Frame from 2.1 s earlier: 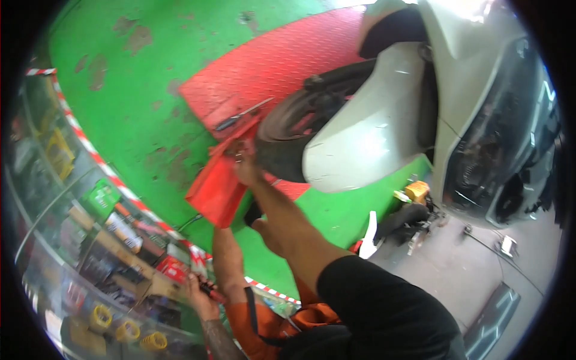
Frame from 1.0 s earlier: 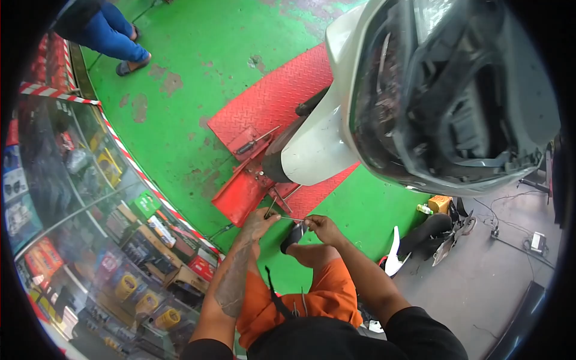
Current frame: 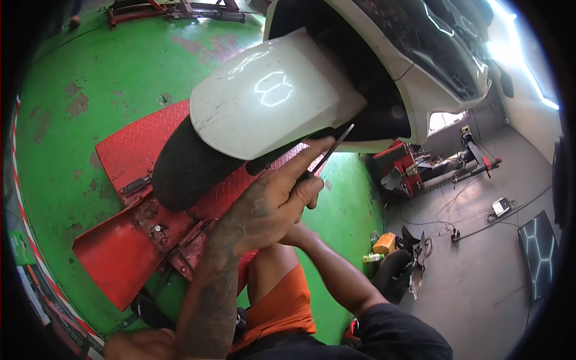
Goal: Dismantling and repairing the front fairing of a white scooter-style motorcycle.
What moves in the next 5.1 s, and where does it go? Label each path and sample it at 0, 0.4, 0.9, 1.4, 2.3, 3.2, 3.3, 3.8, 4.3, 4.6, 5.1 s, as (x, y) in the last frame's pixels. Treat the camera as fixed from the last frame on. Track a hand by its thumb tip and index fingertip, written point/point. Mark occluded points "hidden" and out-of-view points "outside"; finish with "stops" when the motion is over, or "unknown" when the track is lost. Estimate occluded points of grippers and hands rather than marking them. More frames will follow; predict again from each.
short red-and-black screwdriver: (324, 159) (360, 101) (386, 113) (399, 114) hidden hidden hidden hidden hidden hidden hidden
left hand: (310, 187)/(317, 151) (361, 117)/(365, 99) (383, 124)/(385, 94) (396, 127)/(400, 101) (387, 114)/(398, 92) (388, 113)/(400, 94) (389, 115)/(400, 96) (387, 124)/(395, 97) (385, 119)/(393, 104) (388, 118)/(398, 114) (388, 124)/(396, 113)
right hand: (263, 222)/(261, 212) (495, 89)/(497, 71) (459, 5)/outside (465, 8)/outside (465, 5)/outside (466, 4)/outside (470, 3)/outside (469, 2)/outside (464, 11)/outside (462, 9)/outside (462, 2)/outside

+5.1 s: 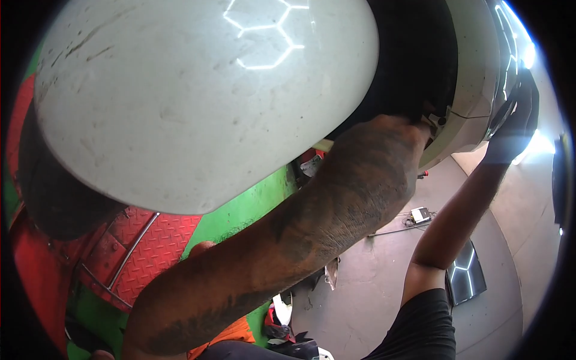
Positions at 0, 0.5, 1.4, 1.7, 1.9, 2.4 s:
short red-and-black screwdriver: hidden hidden hidden (429, 147) (428, 142) (413, 123)
left hand: (407, 153)/(415, 140) (410, 158)/(419, 140) (411, 151)/(425, 134) (425, 158)/(437, 122) (433, 159)/(430, 118) (438, 130)/(434, 120)
right hand: (525, 86)/(523, 65) (525, 90)/(524, 68) (527, 87)/(524, 66) (519, 86)/(522, 66) (510, 82)/(520, 66) (521, 89)/(519, 71)

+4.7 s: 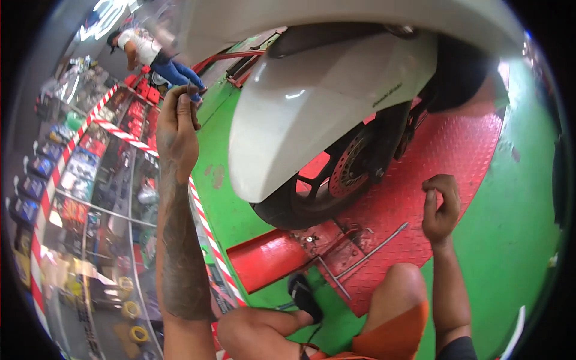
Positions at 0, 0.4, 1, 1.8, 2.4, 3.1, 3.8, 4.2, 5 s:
short red-and-black screwdriver: (190, 97) (222, 49) (212, 54) (210, 54) (205, 47) (203, 51) (201, 46) (201, 50) (222, 63)
left hand: (183, 94)/(195, 91) (228, 49)/(231, 39) (211, 47)/(217, 40) (212, 48)/(215, 37) (208, 51)/(210, 43) (203, 51)/(203, 43) (203, 48)/(202, 39) (202, 49)/(202, 41) (207, 34)/(214, 32)
right hand: (430, 191)/(429, 187) (432, 198)/(440, 184) (434, 198)/(441, 185) unknown

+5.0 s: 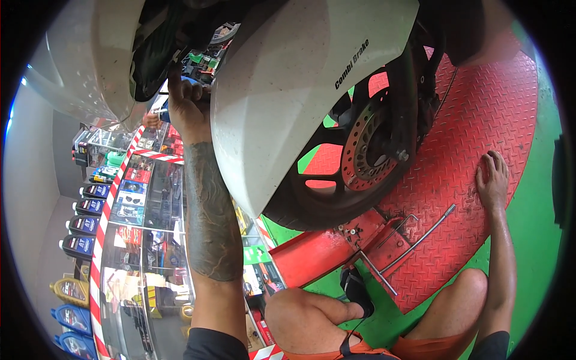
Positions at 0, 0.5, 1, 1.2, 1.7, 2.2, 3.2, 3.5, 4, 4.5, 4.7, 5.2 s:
short red-and-black screwdriver: (202, 85) (218, 88) (223, 146) (223, 191) hidden hidden hidden hidden hidden hidden hidden hidden
left hand: (171, 69)/(180, 63) (183, 68)/(189, 67) (197, 103)/(206, 101) (218, 169)/(228, 166) (258, 207)/(264, 204) stops
right hand: (484, 168)/(488, 154) (481, 163)/(482, 154) (201, 75)/(206, 70) (213, 49)/(207, 51) (238, 22)/(228, 24) (229, 11)/(218, 14) (215, 35)/(216, 12) (201, 36)/(199, 19) (231, 27)/(213, 34) (219, 33)/(205, 42) (216, 29)/(201, 37) (224, 40)/(222, 40)

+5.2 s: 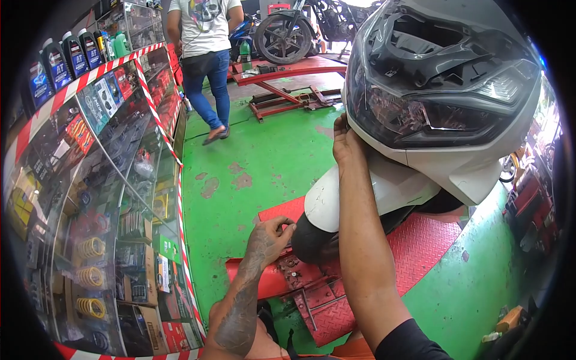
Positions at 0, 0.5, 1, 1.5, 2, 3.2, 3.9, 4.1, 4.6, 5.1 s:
left hand: (294, 226)/(291, 224) (294, 226)/(290, 224) (297, 225)/(292, 223) (295, 224)/(291, 223) (279, 218)/(279, 209) (303, 107)/(307, 103) (302, 98)/(307, 94) unknown
right hand: (357, 114)/(354, 112) (357, 117)/(358, 114) (354, 117)/(355, 113) (366, 111)/(358, 104) (325, 117)/(341, 110) (333, 104)/(344, 98) (341, 98)/(342, 95) (342, 98)/(341, 95) (335, 98)/(332, 94) (343, 99)/(345, 97)

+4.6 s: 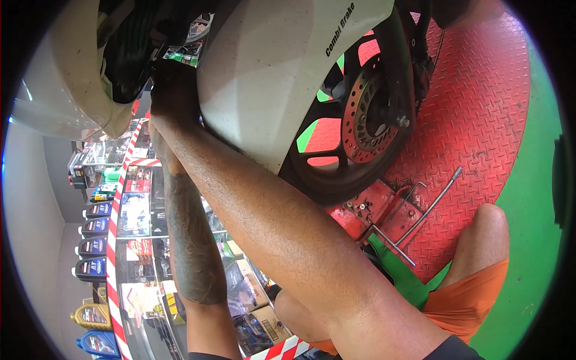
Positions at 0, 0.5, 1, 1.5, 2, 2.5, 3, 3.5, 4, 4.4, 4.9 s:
short red-and-black screwdriver: hidden hidden (226, 206) (241, 217) (274, 257) (350, 231) (405, 206) (405, 206) (405, 206) hidden hidden
long black-handled screwdriver: (304, 204) (304, 204) (304, 204) (304, 204) (304, 204) (288, 205) (276, 205) (266, 205) (465, 102) (448, 89) (382, 124)
right hand: (157, 69)/(155, 67) (154, 64)/(156, 57) (169, 57)/(167, 68) (245, 256)/(246, 255) (369, 222)/(366, 206) (496, 236)/(499, 209) unknown

